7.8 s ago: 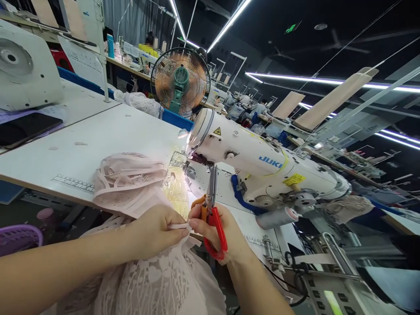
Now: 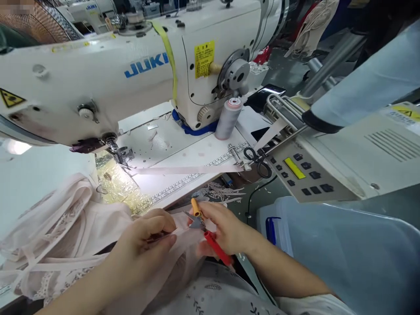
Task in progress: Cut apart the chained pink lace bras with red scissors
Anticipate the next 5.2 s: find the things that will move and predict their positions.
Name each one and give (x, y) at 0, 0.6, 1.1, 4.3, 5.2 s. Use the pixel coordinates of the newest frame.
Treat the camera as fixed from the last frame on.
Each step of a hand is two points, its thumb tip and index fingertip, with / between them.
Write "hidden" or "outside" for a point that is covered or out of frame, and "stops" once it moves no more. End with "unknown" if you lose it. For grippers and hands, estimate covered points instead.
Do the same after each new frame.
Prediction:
red and orange handled scissors: (204, 230) (197, 231) (197, 231) (5, 302) (112, 219)
pink lace bra: (171, 271) (170, 260) (169, 260) (165, 262) (165, 262)
pink lace bra: (62, 232) (62, 232) (62, 232) outside (62, 270)
left hand: (171, 234)/(172, 245) (157, 235)/(156, 247) (159, 233)/(156, 246) unknown
right hand: (189, 242)/(199, 227) (185, 252)/(193, 228) (185, 247)/(206, 228) (27, 305)/outside (113, 241)/(125, 228)

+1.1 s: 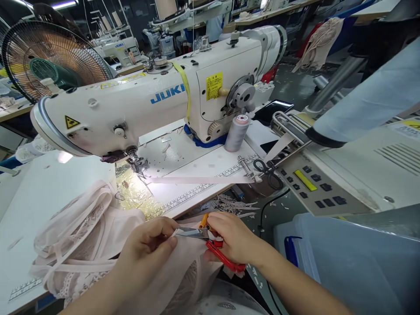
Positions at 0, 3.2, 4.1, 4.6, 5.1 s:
red and orange handled scissors: (209, 240) (52, 284) (135, 220) (155, 219) (164, 201)
pink lace bra: (80, 236) outside (72, 279) (110, 260) (106, 266)
right hand: (198, 255)/(218, 238) (65, 290)/(20, 290) (134, 241)/(146, 229) (155, 238)/(164, 222) (154, 225)/(166, 211)

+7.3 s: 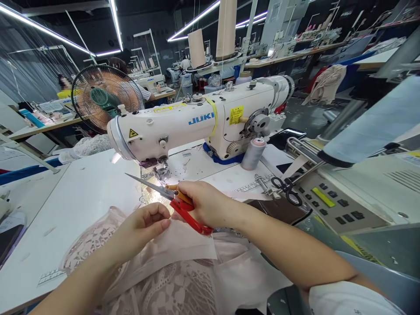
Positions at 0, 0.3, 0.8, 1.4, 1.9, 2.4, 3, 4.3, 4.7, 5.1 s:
red and orange handled scissors: (176, 200) (180, 199) (198, 230) (196, 229) (198, 232) (231, 207) (156, 251) (189, 257) (160, 234) (165, 244)
pink lace bra: (148, 254) (147, 254) (141, 260) (139, 261) (120, 277) (144, 255) (135, 283) outside outside outside
left hand: (171, 220)/(171, 224) (168, 219)/(170, 234) (160, 214)/(164, 228) (161, 216)/(162, 234) (173, 248)/(176, 236) (122, 241)/(128, 244) (133, 256)/(136, 264) (105, 266)/(103, 266) (136, 253)/(134, 259) (136, 253)/(138, 269)
right hand: (178, 217)/(189, 205) (177, 221)/(190, 203) (192, 255)/(204, 235) (185, 244)/(203, 237) (177, 241)/(187, 243) (212, 209)/(216, 210) (153, 257)/(169, 250) (180, 269)/(193, 261) (135, 253)/(147, 239) (149, 250)/(149, 250)

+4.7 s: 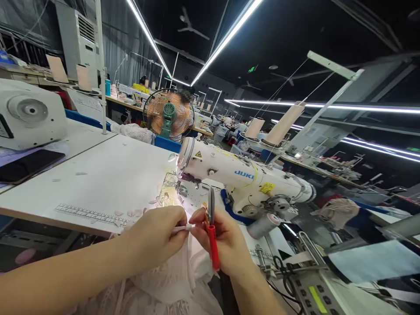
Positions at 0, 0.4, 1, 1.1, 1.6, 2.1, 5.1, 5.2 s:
red and orange handled scissors: (211, 227) (213, 236) (212, 223) (212, 223) (200, 238) (196, 246) (220, 209) (220, 209)
pink lace bra: (167, 273) (168, 271) (173, 265) (170, 266) (161, 256) (156, 253) (155, 200) (146, 192)
left hand: (179, 230)/(177, 233) (191, 229)/(179, 242) (187, 225)/(171, 238) (191, 225)/(170, 234) (185, 221)/(164, 220) (176, 222)/(163, 218) unknown
right hand: (190, 229)/(194, 226) (194, 234)/(200, 233) (191, 220)/(196, 223) (190, 219)/(196, 222) (192, 248)/(193, 244) (187, 256)/(200, 253) (160, 205)/(170, 206) (159, 203)/(168, 205)

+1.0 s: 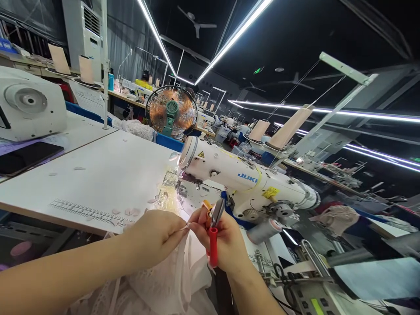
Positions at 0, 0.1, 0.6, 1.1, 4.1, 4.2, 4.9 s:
red and orange handled scissors: (213, 227) (213, 227) (200, 242) (195, 249) (219, 211) stops
pink lace bra: (171, 273) (168, 274) (158, 262) (153, 258) (154, 200) (145, 191) (138, 187)
left hand: (187, 229)/(169, 242) (191, 230)/(169, 239) (185, 225)/(163, 223) (175, 225)/(161, 220) unknown
right hand: (191, 224)/(196, 228) (191, 223)/(197, 226) (192, 254)/(192, 249) (185, 260)/(199, 258) (159, 205)/(169, 206) (158, 203)/(167, 205) (158, 217)/(154, 220)

